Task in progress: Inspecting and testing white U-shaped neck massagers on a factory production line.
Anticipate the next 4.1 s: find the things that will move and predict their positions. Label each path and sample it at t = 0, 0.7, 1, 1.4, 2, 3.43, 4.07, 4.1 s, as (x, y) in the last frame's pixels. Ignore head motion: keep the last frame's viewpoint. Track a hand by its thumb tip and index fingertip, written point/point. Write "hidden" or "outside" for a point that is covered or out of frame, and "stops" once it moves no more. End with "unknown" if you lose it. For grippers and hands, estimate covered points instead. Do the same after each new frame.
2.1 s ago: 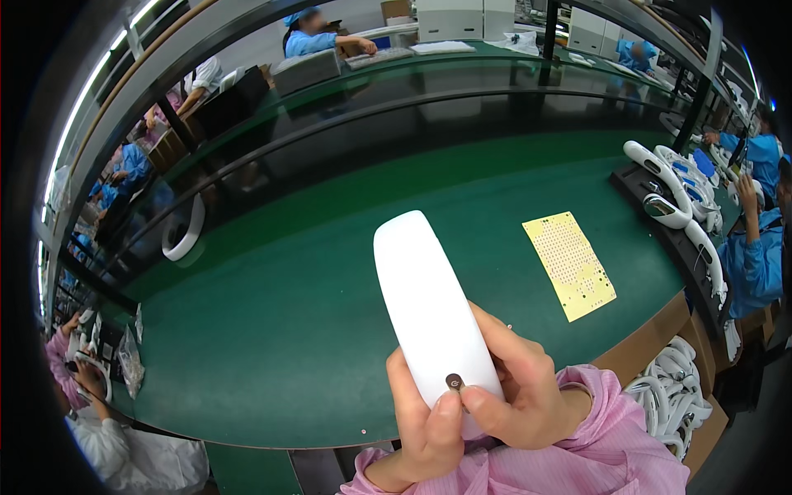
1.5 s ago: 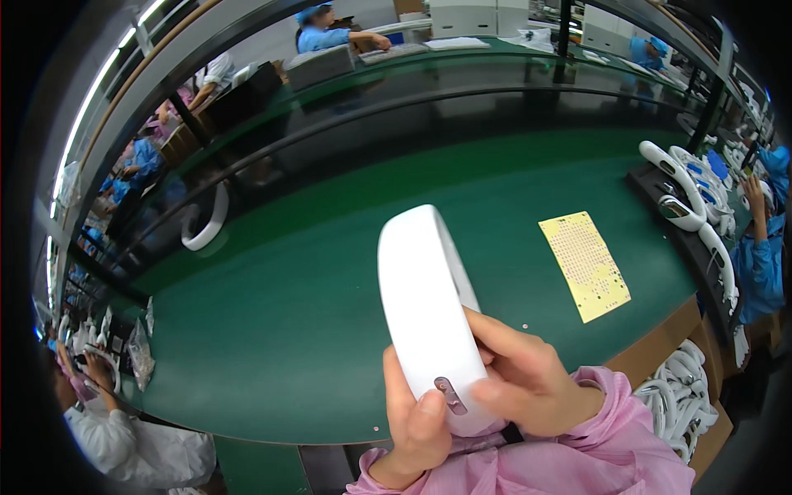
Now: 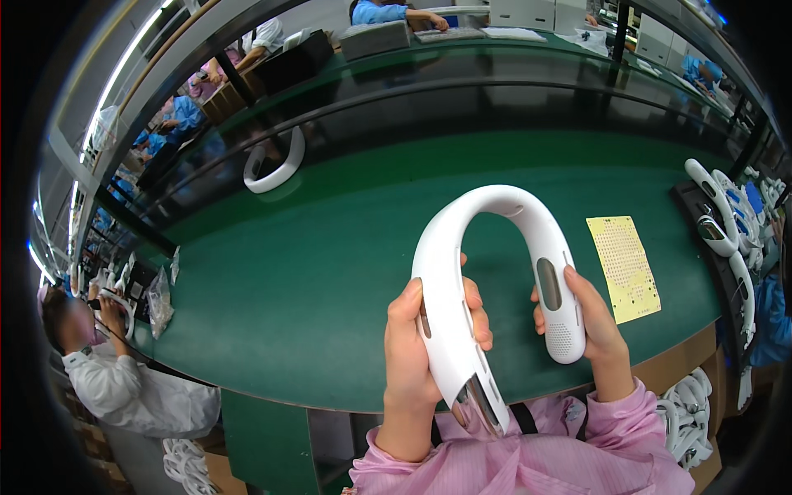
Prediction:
white U-shaped neck massager: (489, 200) (498, 218) (502, 234) (522, 227) (542, 290) (483, 372) (467, 364) (465, 363)
left hand: (410, 281)/(459, 252) (371, 319)/(421, 290) (359, 330)/(395, 305) (388, 311)/(412, 285) (448, 320)/(448, 292) (376, 272)/(420, 260) (376, 276)/(398, 260) (375, 276)/(397, 260)
right hand: (569, 267)/(541, 275) (582, 295)/(553, 277) (588, 312)/(543, 293) (596, 334)/(548, 292) (549, 315)/(548, 265) (587, 233)/(550, 249) (541, 299)/(534, 251) (538, 290)/(532, 250)

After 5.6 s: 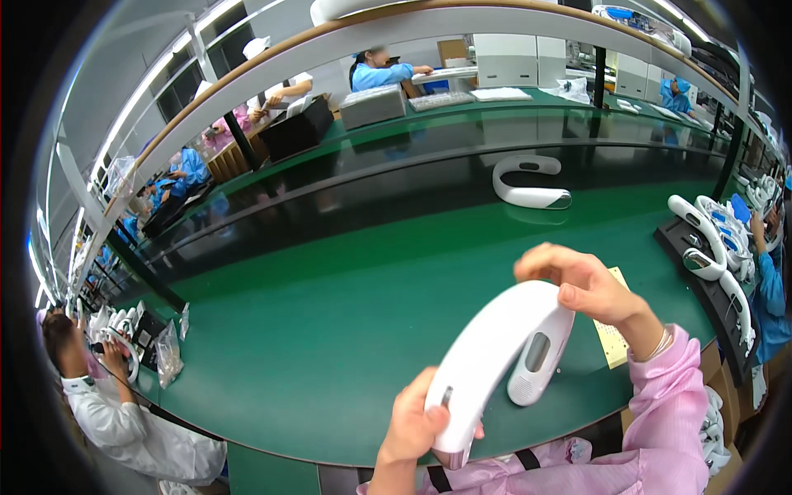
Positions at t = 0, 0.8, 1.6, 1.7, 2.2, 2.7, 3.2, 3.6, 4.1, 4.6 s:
white U-shaped neck massager: (507, 316) (493, 287) (509, 308) (506, 309) (455, 336) (456, 329) (457, 323) (454, 330) (493, 290) (472, 306)
left hand: (437, 409)/(465, 373) (410, 366)/(446, 361) (501, 364)/(510, 340) (495, 366)/(511, 341) (476, 406)/(467, 398) (498, 418)/(497, 389) (506, 415)/(501, 392) (448, 384)/(425, 354) (470, 416)/(447, 374) (450, 382)/(470, 338)
right hand: (561, 295)/(520, 274) (560, 322)/(529, 326) (548, 309)/(520, 327) (548, 308)/(520, 327) (519, 293)/(526, 289) (512, 417)/(520, 388) (511, 413)/(518, 392) (523, 415)/(522, 385) (566, 347)/(574, 318) (542, 345)/(505, 370)

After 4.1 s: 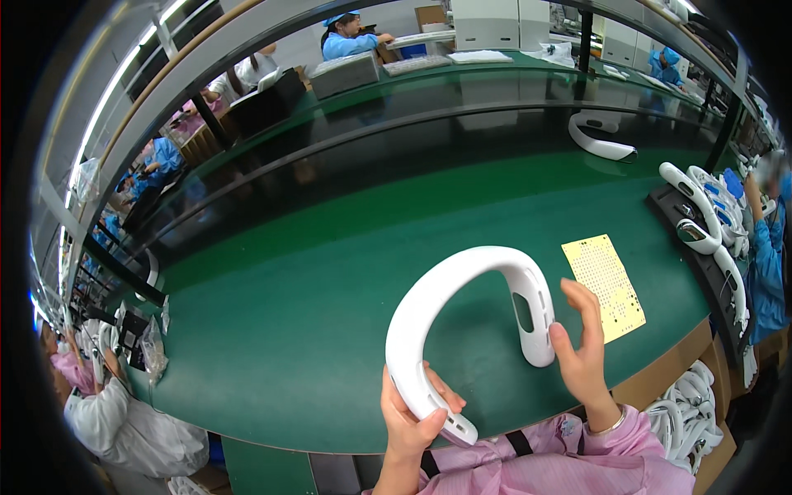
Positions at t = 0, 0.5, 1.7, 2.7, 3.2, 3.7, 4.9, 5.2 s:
white U-shaped neck massager: (464, 264) (443, 294) (407, 309) (405, 282) (454, 262) (512, 324) (411, 379) (390, 195)
left hand: (445, 406)/(420, 356) (414, 376)/(441, 319) (411, 349)/(405, 325) (398, 347)/(384, 326) (399, 358)/(389, 333) (427, 414)/(390, 350) (343, 324)/(365, 309) (417, 343)/(418, 324)
right hand: (553, 325)/(562, 293) (527, 321)/(487, 348) (516, 428)/(491, 341) (517, 425)/(491, 399) (537, 376)/(518, 339) (548, 333)/(558, 290) (466, 271)/(464, 256) (451, 174)/(447, 187)

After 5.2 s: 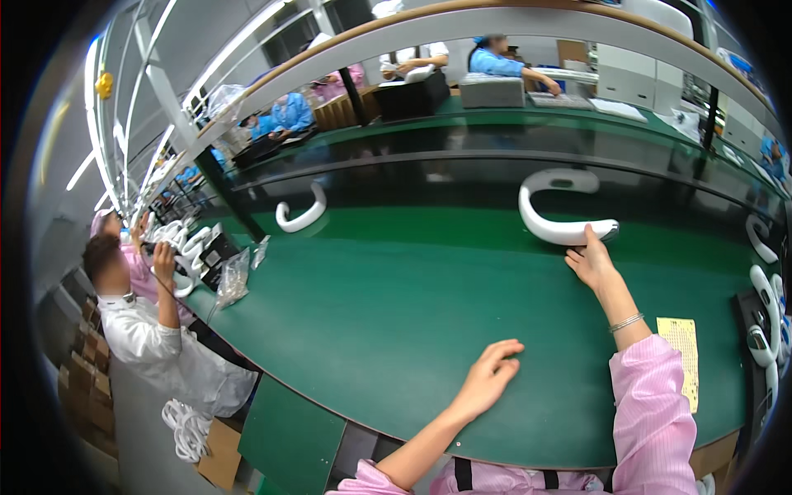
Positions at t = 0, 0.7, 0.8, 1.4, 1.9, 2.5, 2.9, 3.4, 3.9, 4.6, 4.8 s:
white U-shaped neck massager: (540, 225) (722, 256) stops
white U-shaped neck massager: (306, 219) (306, 219) (306, 219) (306, 219) (346, 201) (535, 254) (605, 282) (584, 314) (586, 305) (598, 315) (603, 321)
left hand: (515, 362)/(521, 347) (463, 244)/(458, 265) (450, 238)/(446, 258) (350, 227)/(331, 215) (348, 232)/(334, 220) (489, 291)/(489, 263) (515, 381)/(544, 350) (543, 393)/(559, 372) (545, 370)/(569, 356) (601, 351)/(612, 342) (608, 374)/(607, 363)
right hand: (585, 222)/(576, 233) (527, 287)/(531, 267) (527, 288)/(531, 268) (533, 294)/(535, 271) (530, 295)/(533, 272) (544, 276)/(570, 222) (605, 352)/(596, 335) (587, 370)/(572, 360) (595, 364)/(582, 355) (601, 356)/(582, 354) (603, 359)/(585, 354)

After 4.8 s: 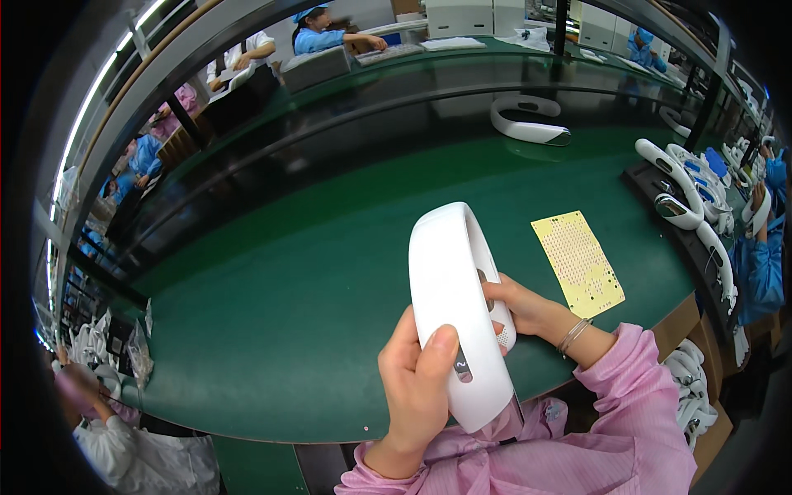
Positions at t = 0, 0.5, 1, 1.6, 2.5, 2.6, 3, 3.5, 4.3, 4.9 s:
white U-shaped neck massager: (441, 254) (443, 255) (436, 242) (385, 277) (442, 330) (442, 330) (433, 390) (411, 374) (420, 396) (421, 398)
left hand: (439, 321)/(454, 301) (444, 344)/(457, 314) (371, 372)/(410, 328) (355, 323)/(351, 305) (393, 382)/(360, 335) (389, 376)/(358, 331) (311, 327)/(366, 319) (289, 348)/(352, 327) (323, 338)/(367, 310) (324, 328)/(360, 309)
right hand: (471, 291)/(453, 291) (470, 293)/(453, 290) (473, 303)/(460, 293) (484, 381)/(452, 284) (502, 319)/(495, 282) (494, 310)/(489, 273) (503, 246)/(466, 270) (482, 331)/(483, 264) (491, 302)/(491, 278) (501, 258)/(477, 287)

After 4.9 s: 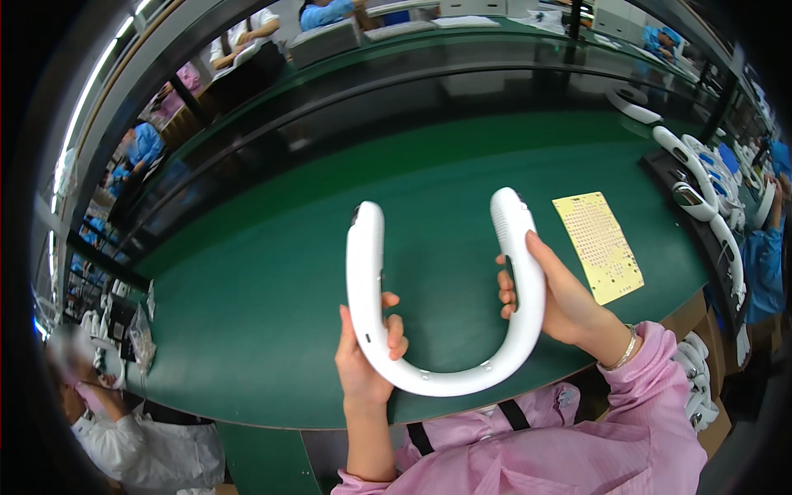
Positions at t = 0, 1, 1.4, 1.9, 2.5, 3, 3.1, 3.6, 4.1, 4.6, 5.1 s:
white U-shaped neck massager: (448, 384) (492, 93) stops
left hand: (337, 307)/(377, 286) (385, 310)/(404, 307) (386, 238)/(387, 240) (378, 163)/(399, 163) (350, 166)/(386, 147) (356, 162)/(400, 137) (353, 164)/(390, 140) (382, 159)/(408, 154) (394, 162)/(415, 160) (399, 161)/(422, 162) (409, 161)/(426, 160)
right hand: (529, 233)/(502, 263) (437, 157)/(440, 157) (412, 210)/(413, 188) (379, 217)/(389, 196) (382, 237)/(385, 220) (388, 225)/(380, 195) (385, 233)/(376, 205) (402, 221)/(394, 200) (392, 217)/(399, 203) (395, 216)/(401, 209) (399, 218)/(402, 215)

